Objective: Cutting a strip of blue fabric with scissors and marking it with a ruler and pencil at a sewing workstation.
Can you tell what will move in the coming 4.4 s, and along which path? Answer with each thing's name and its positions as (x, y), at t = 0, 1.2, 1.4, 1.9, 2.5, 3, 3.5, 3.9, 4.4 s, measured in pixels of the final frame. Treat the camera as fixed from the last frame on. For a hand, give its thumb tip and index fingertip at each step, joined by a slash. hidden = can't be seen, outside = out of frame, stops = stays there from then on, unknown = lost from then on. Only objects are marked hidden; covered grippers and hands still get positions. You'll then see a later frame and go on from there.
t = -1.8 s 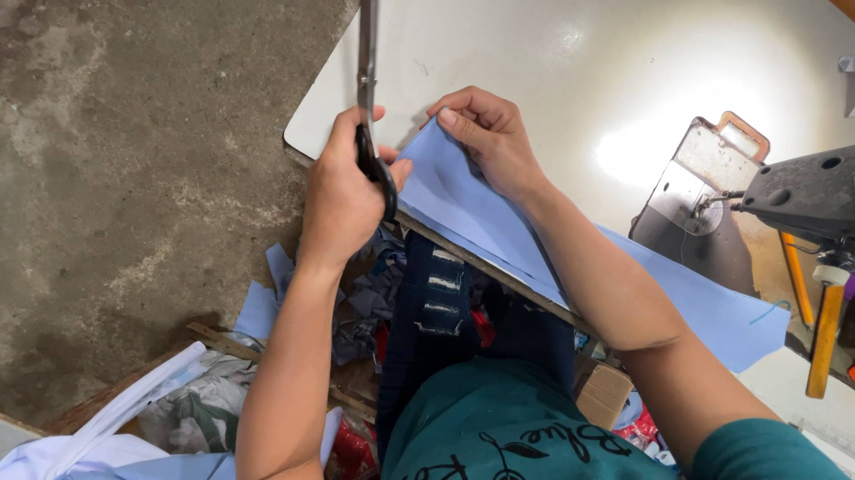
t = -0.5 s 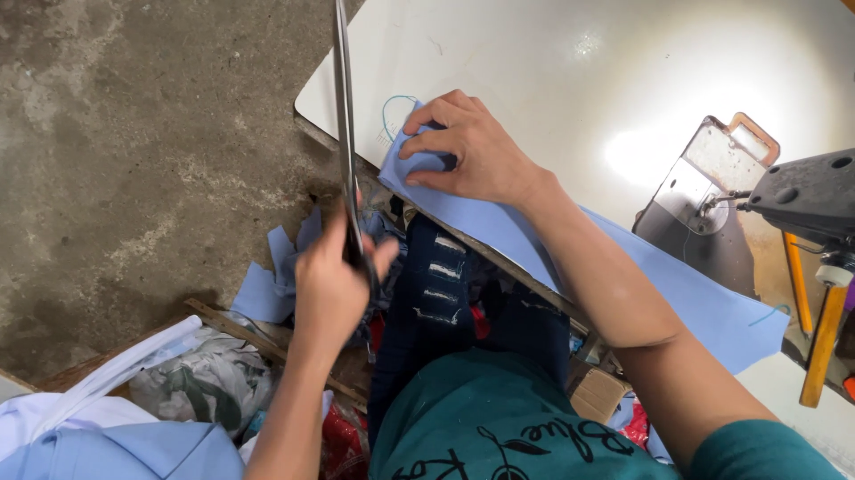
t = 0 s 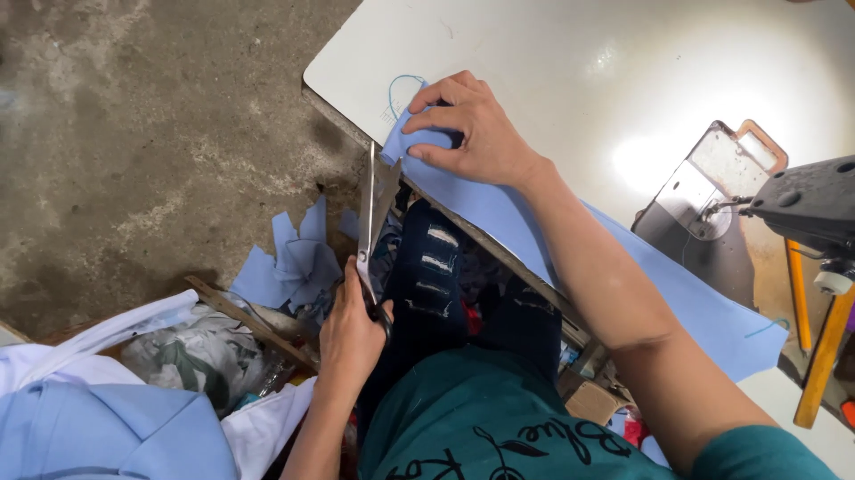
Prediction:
black-handled tailor scissors: (363, 253) (397, 278) (408, 291) (422, 254) (433, 244) (433, 249) (433, 232) stops
wide blue fabric strip: (594, 253) (602, 250) (603, 249) (607, 245) (613, 241) (611, 239) stops
left hand: (390, 305)/(351, 257) (429, 335)/(384, 283) (441, 349)/(398, 292) (462, 318)/(436, 266) (474, 305)/(450, 259) (471, 310)/(453, 268) (474, 291)/(452, 253) (469, 288)/(449, 249) (465, 287)/(450, 252)
right hand: (410, 153)/(405, 137) (432, 123)/(418, 109) (432, 121)/(419, 111) (434, 120)/(423, 110) (445, 107)/(424, 99) (445, 108)/(427, 97) (449, 98)/(428, 88) stops

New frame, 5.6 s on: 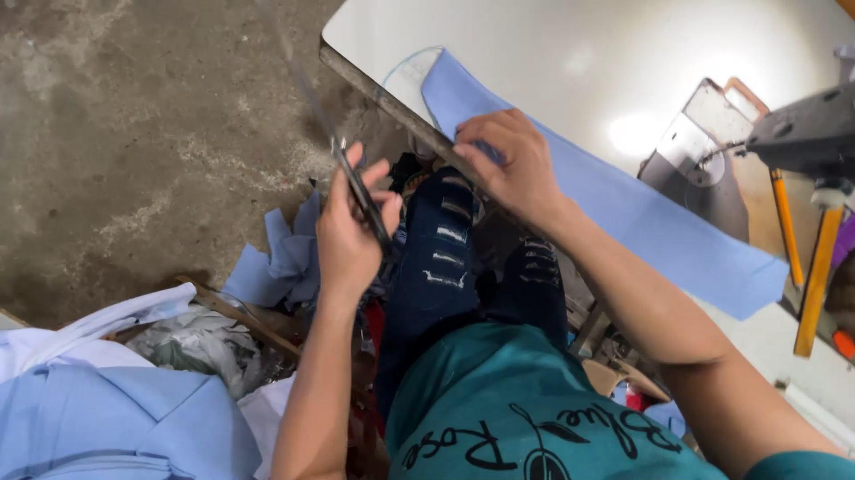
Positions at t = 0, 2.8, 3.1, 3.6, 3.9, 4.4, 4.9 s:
black-handled tailor scissors: (338, 147) outside outside (579, 171) (553, 260) (590, 277) (588, 257)
wide blue fabric strip: (608, 207) (495, 143) (495, 129) (509, 115) (503, 95) stops
left hand: (400, 200)/(358, 149) (541, 2)/outside (545, 54)/(540, 13) (581, 257)/(583, 181) (580, 332)/(549, 263) (607, 327)/(604, 269) (607, 316)/(598, 259)
right hand: (451, 150)/(456, 148) (736, 319)/(724, 300) (685, 354)/(682, 353) (648, 346)/(637, 331) (635, 351)/(618, 334) (593, 319)/(608, 311) (596, 335)/(607, 305)

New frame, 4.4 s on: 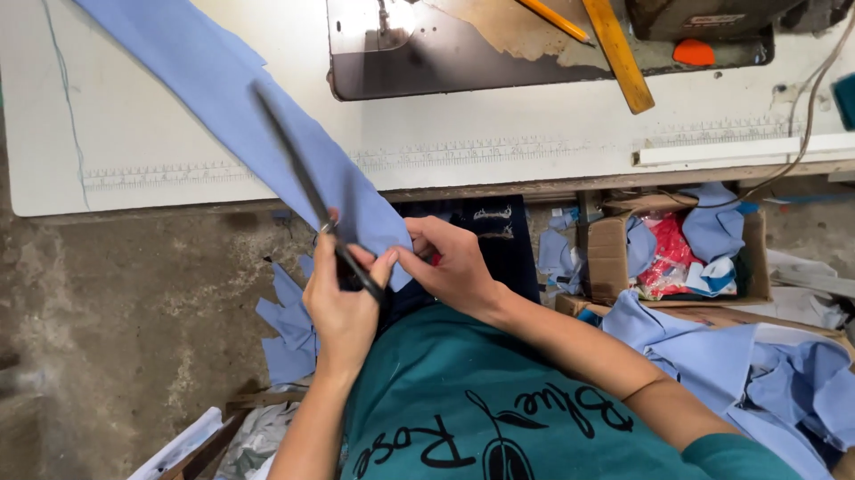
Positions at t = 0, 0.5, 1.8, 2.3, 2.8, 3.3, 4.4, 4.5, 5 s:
black-handled tailor scissors: (327, 227) (303, 214) (193, 30) outside (237, 231) (361, 333) (376, 274) (372, 267) (375, 263)
wide blue fabric strip: (240, 107) (241, 106) (254, 122) (264, 98) (274, 112) (274, 112) (260, 84) (260, 82) (261, 92)
left hand: (395, 249)/(333, 210) (380, 242)/(324, 205) (241, 112)/(173, 26) (225, 40)/outside (304, 302)/(259, 225) (396, 390)/(374, 338) (421, 336)/(406, 287) (419, 328)/(404, 282) (416, 325)/(406, 281)
right hand: (395, 246)/(396, 231) (390, 264)/(380, 231) (393, 230)/(388, 238) (354, 208)/(349, 226) (396, 225)/(383, 218) (374, 214)/(351, 191) (359, 195)/(355, 197) stops

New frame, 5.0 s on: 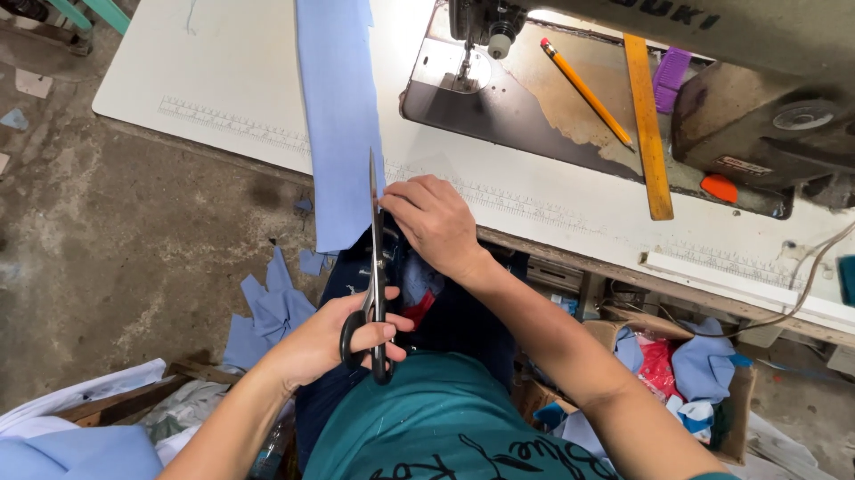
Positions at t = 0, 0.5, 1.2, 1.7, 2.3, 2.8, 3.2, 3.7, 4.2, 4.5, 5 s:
black-handled tailor scissors: (378, 264) (378, 257) (374, 231) (360, 207) (348, 193) (339, 179) (331, 163) (326, 146) (324, 131) (324, 116) (326, 104)
wide blue fabric strip: (337, 93) (336, 98) (331, 89) (325, 78) (320, 68) (319, 49) (315, 42) (314, 30) (314, 25) (311, 20) outside
thin blue fabric trimming: hidden hidden (379, 180) (376, 177) (370, 158) (371, 152) (369, 151) (367, 142) (368, 133) (367, 129) (369, 117)
left hand: (394, 332)/(399, 294) (396, 312)/(403, 288) (396, 290)/(402, 266) (377, 263)/(381, 246) (363, 241)/(371, 229) (350, 230)/(361, 220) (338, 209)/(353, 202) (332, 189)/(349, 187) (329, 172)/(347, 178) (329, 157)/(346, 165) (331, 143)/(348, 154)
right hand: (387, 203)/(385, 202) (390, 200)/(384, 202) (389, 204)/(389, 206) (393, 202)/(389, 204) (396, 200)/(391, 205) (397, 200)/(392, 207) (398, 204)/(388, 205) (397, 205)/(389, 208) (399, 207)/(390, 208) (401, 206)/(390, 208) (403, 197)/(395, 203)

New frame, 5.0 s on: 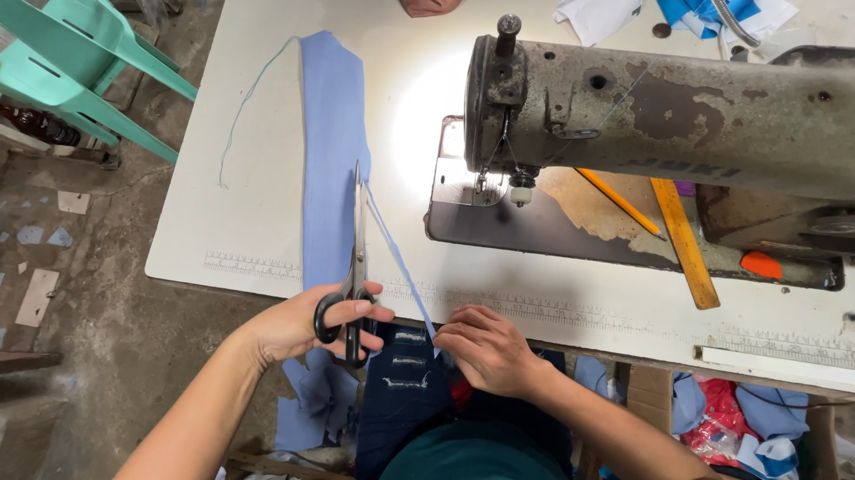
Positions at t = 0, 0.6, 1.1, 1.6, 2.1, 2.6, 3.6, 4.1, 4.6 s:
black-handled tailor scissors: (358, 257) (359, 238) (356, 220) (355, 201) (356, 194) (351, 175) (343, 159) stops
thin blue fabric trimming: (401, 264) (401, 247) (399, 248) (398, 243) (399, 230) (397, 234) (397, 245) stops
left hand: (370, 303)/(383, 291) (372, 281)/(382, 274) (368, 261)/(379, 255) (366, 237)/(377, 237) (367, 230)/(379, 232) (364, 206)/(373, 211) (360, 184)/(372, 203) stops

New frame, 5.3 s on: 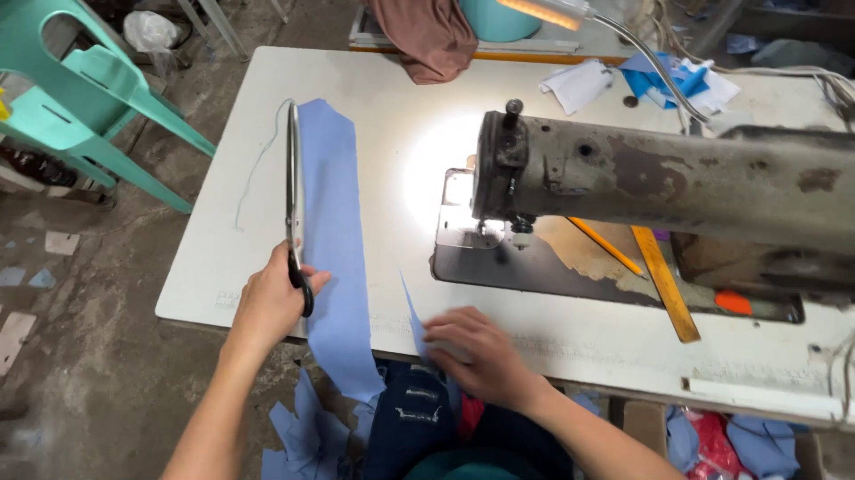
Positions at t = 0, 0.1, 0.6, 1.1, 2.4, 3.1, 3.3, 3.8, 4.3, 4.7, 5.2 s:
black-handled tailor scissors: (294, 240) (295, 230) (299, 288) (220, 251) (338, 456) (358, 401) (357, 396) (360, 401) (353, 404) (355, 403) (358, 389)
wide blue fabric strip: (333, 233) (333, 233) (333, 233) (303, 286) (374, 236) (373, 243) stops
left hand: (328, 274)/(301, 248) (330, 281)/(301, 272) (312, 342)/(287, 313) (229, 297)/(219, 274) outside/(352, 466) (378, 467)/(379, 414) (379, 463)/(378, 411) (380, 461)/(385, 417) (373, 463)/(380, 423) (375, 470)/(376, 418) (380, 459)/(377, 412)
right hand: (431, 351)/(426, 343) (418, 372)/(410, 349) (380, 203)/(372, 199) (380, 289)/(383, 290) (398, 377)/(364, 319) (410, 355)/(372, 347) (409, 355)/(371, 349) (404, 355)/(373, 349) (411, 352)/(375, 348) (406, 357)/(374, 352) (406, 366)/(373, 357)

